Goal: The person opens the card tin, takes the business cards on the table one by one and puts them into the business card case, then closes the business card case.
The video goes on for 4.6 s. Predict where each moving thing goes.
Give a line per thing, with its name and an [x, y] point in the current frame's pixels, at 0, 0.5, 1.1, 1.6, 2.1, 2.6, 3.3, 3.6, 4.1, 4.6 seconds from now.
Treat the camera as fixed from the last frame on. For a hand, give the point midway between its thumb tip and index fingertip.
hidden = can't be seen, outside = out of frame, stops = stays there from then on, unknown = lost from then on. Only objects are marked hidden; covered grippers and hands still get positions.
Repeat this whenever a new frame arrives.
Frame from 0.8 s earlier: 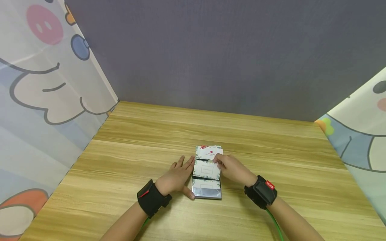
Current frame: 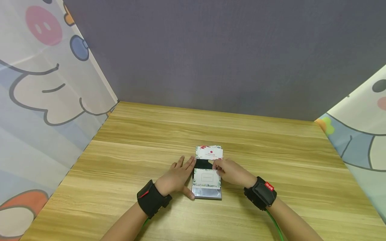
right hand: [216, 175] [216, 179] [214, 183] [213, 186] [213, 181] [217, 162] [218, 155] [218, 156] [219, 156] [221, 152]

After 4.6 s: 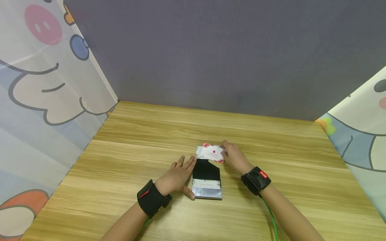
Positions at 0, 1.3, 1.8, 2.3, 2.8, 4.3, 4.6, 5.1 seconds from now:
red floral business card with round logo: [213, 153] [207, 169] [207, 177] [207, 181] [206, 183] stops
right hand: [221, 152] [217, 166] [216, 172] [215, 177] [214, 181] [216, 160] [217, 155] [216, 154]

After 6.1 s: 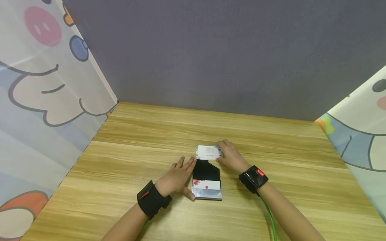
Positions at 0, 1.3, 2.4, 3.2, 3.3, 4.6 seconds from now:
white business card with leafy corners: [209, 152] [210, 153] [207, 166] [206, 176] [206, 177] [207, 184]
right hand: [216, 154] [220, 151] [218, 165] [216, 173] [216, 174] [212, 184]

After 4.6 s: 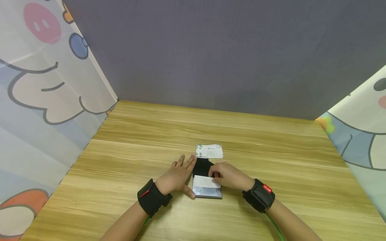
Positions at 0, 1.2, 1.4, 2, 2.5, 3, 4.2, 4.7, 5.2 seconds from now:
right hand: [212, 183] [212, 173] [214, 167] [219, 154] [219, 152] [218, 153] [221, 149] [223, 149] [222, 152]

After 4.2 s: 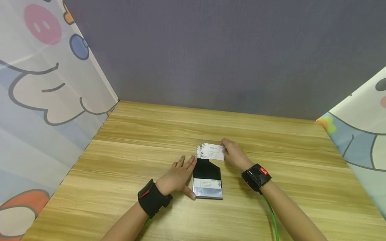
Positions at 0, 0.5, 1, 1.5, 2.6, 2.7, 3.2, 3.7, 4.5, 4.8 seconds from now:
white business card with leafy corners: [213, 151] [214, 152] [213, 156] [209, 164] [207, 176] [207, 176] [207, 179] [207, 182] stops
right hand: [222, 150] [224, 149] [223, 153] [219, 161] [217, 171] [218, 171] [217, 175] [217, 181] [217, 185] [215, 186]

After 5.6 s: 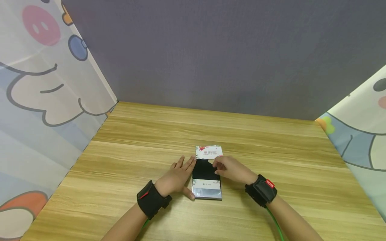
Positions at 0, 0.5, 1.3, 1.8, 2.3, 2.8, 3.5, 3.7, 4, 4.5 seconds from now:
red floral business card with lines of text: [209, 153] [209, 153] [209, 153] [209, 153] [210, 152] [211, 152] [212, 153] [211, 157] [210, 161] [208, 170]
right hand: [215, 174] [218, 159] [218, 155] [218, 154] [218, 154] [220, 152] [223, 151] [222, 153] [221, 158] [220, 167]

